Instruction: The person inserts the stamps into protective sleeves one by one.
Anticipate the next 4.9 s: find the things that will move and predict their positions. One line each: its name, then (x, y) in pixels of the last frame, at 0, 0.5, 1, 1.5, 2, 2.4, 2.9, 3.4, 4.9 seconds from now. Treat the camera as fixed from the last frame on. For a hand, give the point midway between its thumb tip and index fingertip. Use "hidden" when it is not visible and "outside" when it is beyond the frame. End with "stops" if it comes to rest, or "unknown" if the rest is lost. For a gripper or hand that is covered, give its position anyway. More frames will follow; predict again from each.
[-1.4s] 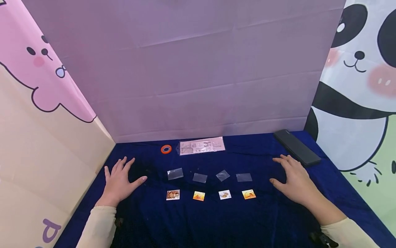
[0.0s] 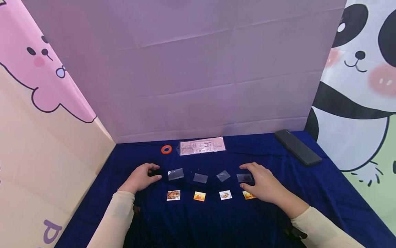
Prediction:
clear plastic sleeve: (176, 174) (176, 174) (174, 175) (163, 173) (148, 178) (142, 180) (139, 180) (133, 178) (125, 176)
left hand: (169, 170) (178, 171) (177, 173) (166, 175) (152, 178) (146, 179) (143, 179) (138, 177) (130, 176)
right hand: (246, 174) (242, 172) (238, 173) (229, 174) (218, 175) (210, 178) (202, 180) (190, 185) (183, 192)

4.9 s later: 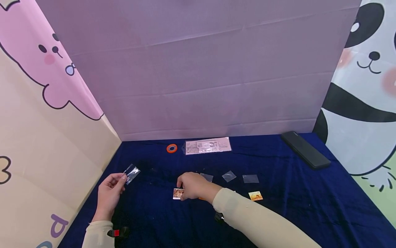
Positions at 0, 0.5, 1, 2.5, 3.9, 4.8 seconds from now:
clear plastic sleeve: (131, 174) (132, 174) (134, 174) (182, 181) (213, 193) (216, 194)
brown picture stamp: (179, 194) (183, 189) (204, 183) (231, 196) (232, 188) (232, 188)
left hand: (136, 174) (136, 173) (138, 173) (183, 177) (215, 190) (216, 191)
right hand: (188, 191) (193, 189) (213, 183) (244, 192) (245, 187) (245, 189)

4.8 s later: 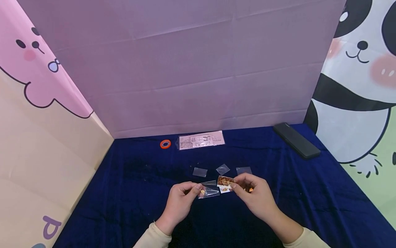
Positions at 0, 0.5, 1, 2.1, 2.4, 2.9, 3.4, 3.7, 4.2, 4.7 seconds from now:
brown picture stamp: (226, 182) (224, 185) (223, 188) (221, 190) (221, 190) (221, 191) (220, 193) stops
right hand: (238, 182) (236, 186) (236, 188) (235, 187) (234, 187) (234, 188) stops

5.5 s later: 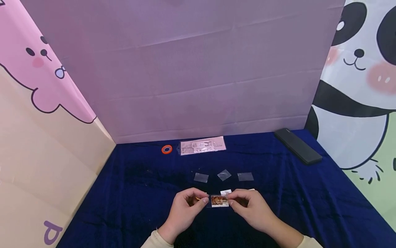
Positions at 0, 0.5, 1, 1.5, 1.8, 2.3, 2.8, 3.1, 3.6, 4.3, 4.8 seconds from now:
clear plastic sleeve: (216, 201) (218, 202) (218, 203) (219, 202) (219, 203) (219, 204) (218, 205) (214, 201) (200, 191) (174, 174) (167, 173)
brown picture stamp: (220, 201) (221, 202) (220, 203) (220, 203) (219, 204) (219, 204) (218, 205) (214, 201) (199, 192) (173, 174) (166, 173)
left hand: (216, 194) (217, 196) (217, 197) (217, 197) (217, 198) (218, 198) (218, 199) (215, 196) (201, 188) (177, 171) (170, 170)
right hand: (233, 197) (234, 198) (234, 199) (234, 198) (234, 199) (233, 199) (232, 200) (233, 198) (234, 196) (231, 192) (224, 189)

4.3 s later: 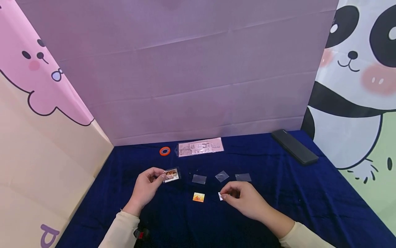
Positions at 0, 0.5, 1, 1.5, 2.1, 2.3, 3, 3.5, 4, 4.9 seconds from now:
clear plastic sleeve: (171, 175) (165, 174) (160, 177) (161, 182) stops
brown picture stamp: (171, 176) (164, 175) (159, 177) (160, 182) stops
yellow-orange stamp: (199, 197) (199, 197) (199, 197) (199, 197) (199, 197) (199, 197) (198, 197) (202, 195) (218, 184) (245, 185)
left hand: (175, 173) (168, 171) (164, 173) (164, 178) (164, 179) (164, 179) (161, 177) (162, 176) (169, 175) (192, 176)
right hand: (228, 192) (222, 189) (216, 189) (211, 190) (210, 192) (209, 192) (207, 194) (211, 194) (225, 183) (253, 182)

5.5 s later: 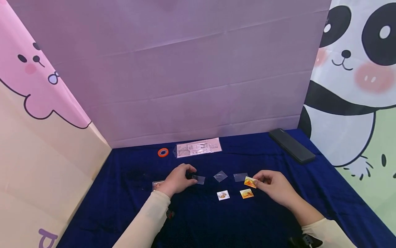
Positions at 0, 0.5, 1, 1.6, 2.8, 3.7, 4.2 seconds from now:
yellow-orange stamp: (251, 182) (251, 182) (251, 183) (251, 183) (241, 181) (230, 191) (227, 192)
clear plastic sleeve: (198, 180) (198, 180) (199, 180) (196, 176) (199, 188) (207, 193) (208, 190)
left hand: (204, 174) (207, 175) (206, 178) (203, 171) (202, 182) (208, 189) (209, 189)

